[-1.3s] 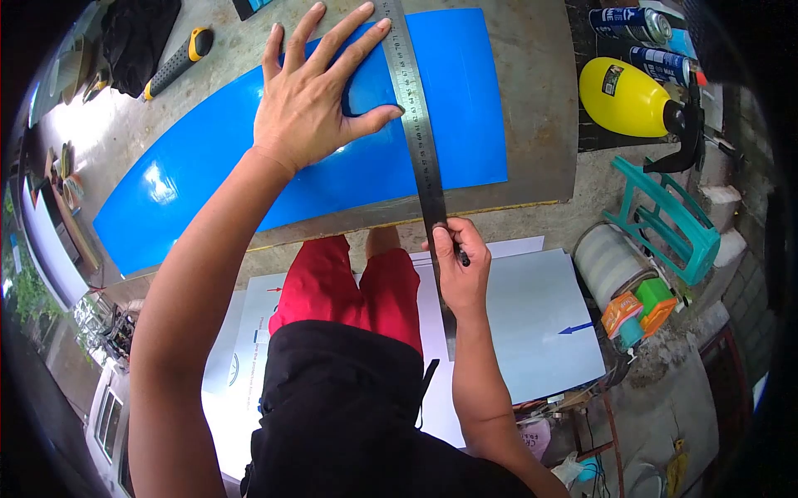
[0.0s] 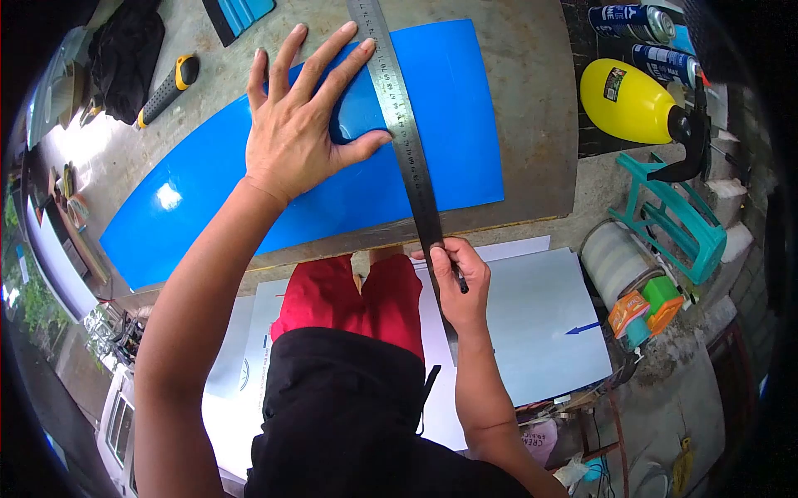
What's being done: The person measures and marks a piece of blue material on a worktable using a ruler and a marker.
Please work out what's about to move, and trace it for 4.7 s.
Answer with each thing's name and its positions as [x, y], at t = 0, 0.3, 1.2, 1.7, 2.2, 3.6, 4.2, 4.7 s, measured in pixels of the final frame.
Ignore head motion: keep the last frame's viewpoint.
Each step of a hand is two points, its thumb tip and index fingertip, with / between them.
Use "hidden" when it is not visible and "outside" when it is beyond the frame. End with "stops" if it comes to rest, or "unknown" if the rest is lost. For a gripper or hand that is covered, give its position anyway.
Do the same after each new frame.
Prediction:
black marker pen: [459, 278] [458, 278] [459, 279] [485, 274] [485, 264] [475, 237] stops
right hand: [434, 248]/[430, 249] [432, 249]/[431, 249] [433, 249]/[431, 249] [462, 248]/[458, 240] [450, 229]/[455, 222] [435, 200]/[452, 207] stops

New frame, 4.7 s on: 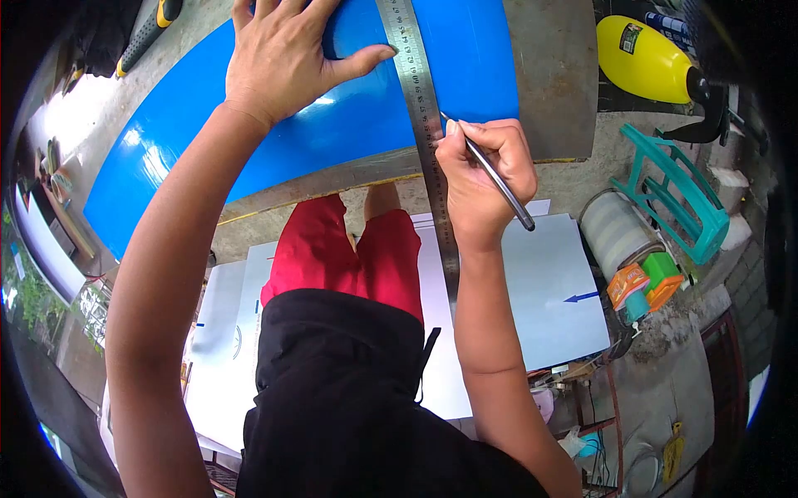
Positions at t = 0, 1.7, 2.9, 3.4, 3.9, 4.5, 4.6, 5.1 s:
black marker pen: [489, 171] [497, 188] [490, 180] [489, 180] [490, 181] [489, 180] [495, 180] [530, 232]
right hand: [443, 126]/[464, 132] [456, 148]/[470, 150] [446, 140]/[464, 145] [454, 139]/[466, 142] [454, 140]/[466, 143] [450, 139]/[465, 143] [453, 140]/[469, 146] [514, 193]/[505, 187]

